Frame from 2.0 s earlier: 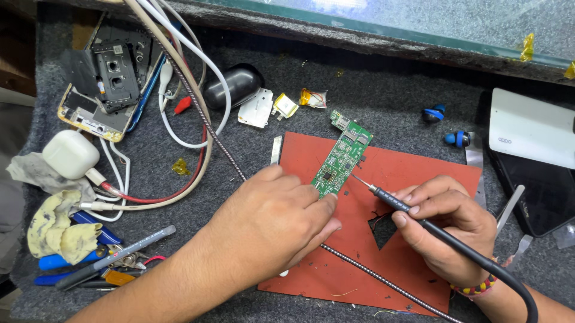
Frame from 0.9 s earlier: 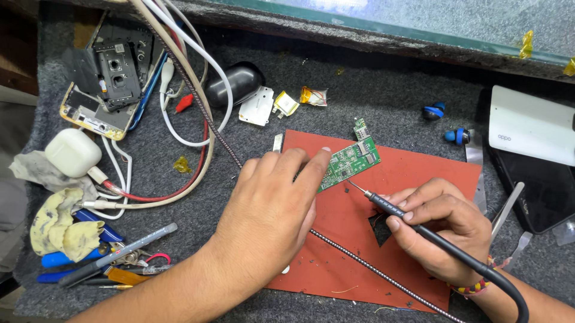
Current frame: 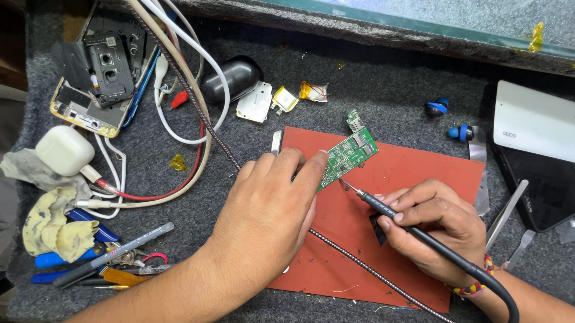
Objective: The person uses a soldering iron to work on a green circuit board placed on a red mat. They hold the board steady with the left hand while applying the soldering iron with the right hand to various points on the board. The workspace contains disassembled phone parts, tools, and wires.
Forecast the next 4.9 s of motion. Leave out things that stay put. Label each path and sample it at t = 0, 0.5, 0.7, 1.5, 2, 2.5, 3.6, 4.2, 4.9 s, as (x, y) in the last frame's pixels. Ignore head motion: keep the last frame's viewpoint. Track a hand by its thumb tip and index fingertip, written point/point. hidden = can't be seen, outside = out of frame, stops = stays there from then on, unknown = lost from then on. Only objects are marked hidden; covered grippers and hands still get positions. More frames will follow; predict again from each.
black corded soldering iron: (414, 230) (416, 230) (416, 230) (415, 230) (415, 230) (418, 227) (417, 231) (402, 238) (426, 226)
left hand: (305, 206)/(318, 156) (308, 206)/(316, 165) (309, 205)/(314, 168) (310, 206)/(314, 169) (309, 206)/(313, 169) (309, 205)/(314, 168) (311, 207)/(316, 172) (321, 210)/(327, 188) (324, 211)/(327, 191)
right hand: (384, 224)/(400, 223) (387, 221)/(401, 222) (387, 222)/(402, 222) (385, 222)/(402, 222) (385, 222)/(402, 222) (391, 218)/(405, 219) (392, 223)/(403, 221) (377, 231)/(384, 238) (400, 214)/(418, 217)

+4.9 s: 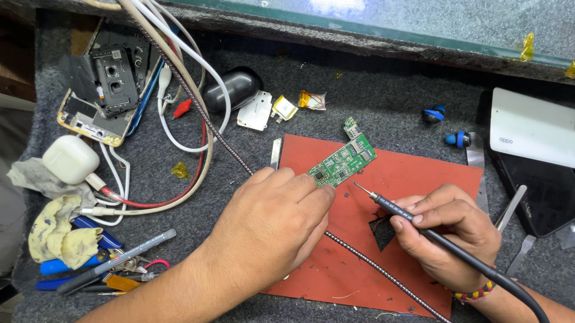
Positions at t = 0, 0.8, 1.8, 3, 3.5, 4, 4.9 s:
green circuit board: (319, 177) (319, 178) (320, 178) (320, 178) (320, 177) (320, 172) (326, 189)
black corded soldering iron: (426, 231) (409, 244) (410, 241) (410, 242) (416, 239) (422, 232) (410, 245)
left hand: (324, 217)/(327, 197) (319, 215)/(325, 193) (320, 213)/(322, 196) (320, 213)/(321, 199) (321, 211)/(325, 190) (329, 207)/(330, 185) (316, 220)/(325, 160)
right hand: (399, 220)/(418, 223) (382, 239)/(391, 242) (383, 233)/(394, 239) (383, 232)/(395, 239) (389, 230)/(402, 236) (395, 223)/(410, 224) (383, 238)/(395, 235)

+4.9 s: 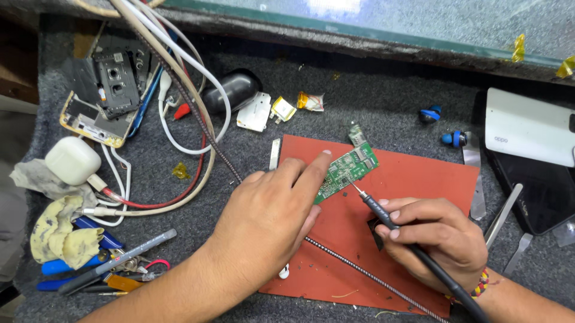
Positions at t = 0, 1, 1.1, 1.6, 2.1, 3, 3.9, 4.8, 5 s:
black corded soldering iron: (409, 243) (410, 235) (410, 235) (409, 233) (407, 235) (406, 237) (403, 235) (407, 230) (407, 231)
right hand: (382, 236)/(394, 233) (385, 230)/(398, 226) (384, 229)/(398, 225) (384, 228)/(398, 226) (383, 229)/(396, 227) (382, 230)/(398, 228) (379, 230)/(395, 226) (383, 225)/(395, 223) (386, 225)/(396, 224)

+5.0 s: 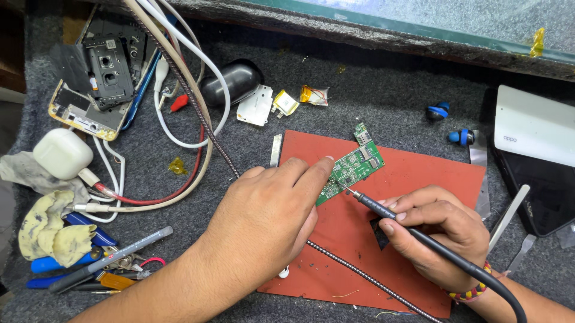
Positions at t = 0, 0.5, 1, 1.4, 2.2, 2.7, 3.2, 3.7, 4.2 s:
black corded soldering iron: (411, 230) (417, 233) (405, 245) stops
left hand: (312, 212)/(327, 162) (316, 221)/(319, 166) (316, 222)/(310, 177) (318, 224)/(312, 183) (313, 219)/(312, 181) (313, 220)/(312, 184) (313, 219)/(311, 185) (314, 219)/(311, 187) (313, 219)/(311, 190)
right hand: (389, 223)/(400, 222) (389, 227)/(403, 226) (377, 241)/(393, 236) (376, 242)/(395, 236) (376, 242)/(392, 236) (379, 243)/(393, 237) (376, 243)/(392, 237) (380, 241)/(398, 240) (381, 240)/(399, 239)

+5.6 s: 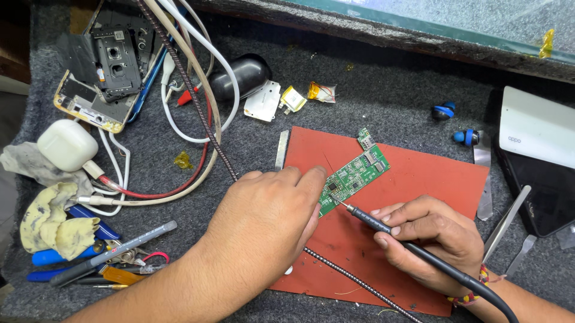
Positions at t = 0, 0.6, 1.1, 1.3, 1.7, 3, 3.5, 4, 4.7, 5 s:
green circuit board: (327, 193) (328, 202) (328, 202) (328, 202) (328, 202) (341, 196) stops
black corded soldering iron: (406, 243) (413, 242) (418, 254) (411, 258) (415, 251) (405, 245) (402, 243) stops
left hand: (314, 214)/(312, 186) (279, 182)/(291, 147) (262, 231)/(252, 203) (284, 240)/(278, 194) (319, 173)/(320, 152) (312, 223)/(291, 202) stops
right hand: (382, 237)/(400, 236) (392, 233)/(405, 234) (391, 239)/(405, 238) (382, 244)/(401, 242) (391, 240)/(403, 238) (373, 233)/(391, 233) stops

